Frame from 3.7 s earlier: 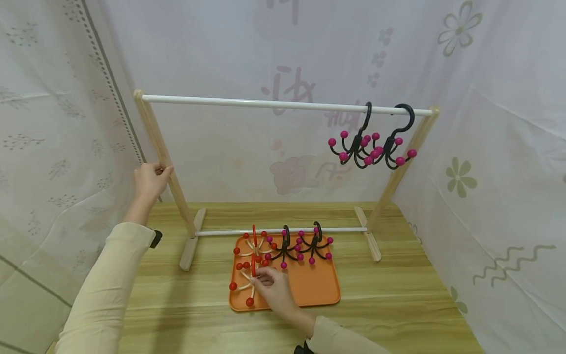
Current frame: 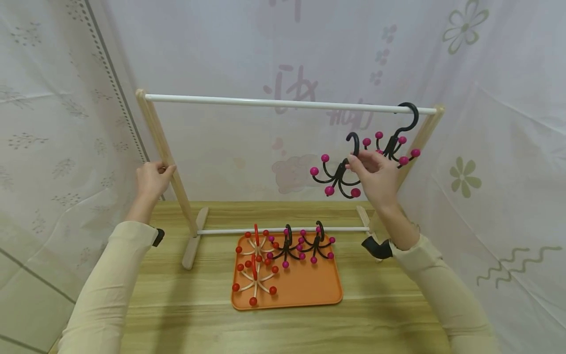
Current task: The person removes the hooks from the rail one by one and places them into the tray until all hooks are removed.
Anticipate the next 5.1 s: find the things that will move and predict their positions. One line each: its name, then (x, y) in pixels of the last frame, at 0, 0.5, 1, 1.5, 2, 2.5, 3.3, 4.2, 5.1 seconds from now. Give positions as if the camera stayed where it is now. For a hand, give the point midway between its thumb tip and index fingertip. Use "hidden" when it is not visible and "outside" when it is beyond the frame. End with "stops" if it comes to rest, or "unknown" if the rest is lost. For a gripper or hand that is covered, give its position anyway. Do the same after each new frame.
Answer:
black multi-prong hook with pink ball tips: (341, 171) (324, 202) (310, 233) (301, 256) (293, 269) (290, 272) stops
right hand: (344, 156) (325, 193) (310, 225) (299, 251) (289, 268) (282, 273) (290, 266) (403, 133) (404, 119)

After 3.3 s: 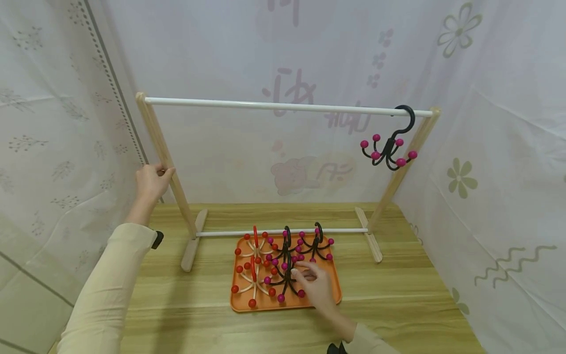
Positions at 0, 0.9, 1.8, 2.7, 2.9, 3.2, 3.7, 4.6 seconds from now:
black multi-prong hook with pink ball tips: (390, 146) (390, 146) (392, 145) (379, 166) (372, 177) (361, 195) (347, 221) (331, 262)
right hand: (289, 267) (400, 135) (401, 121) (389, 150) (381, 162) (369, 182) (352, 211) (331, 257)

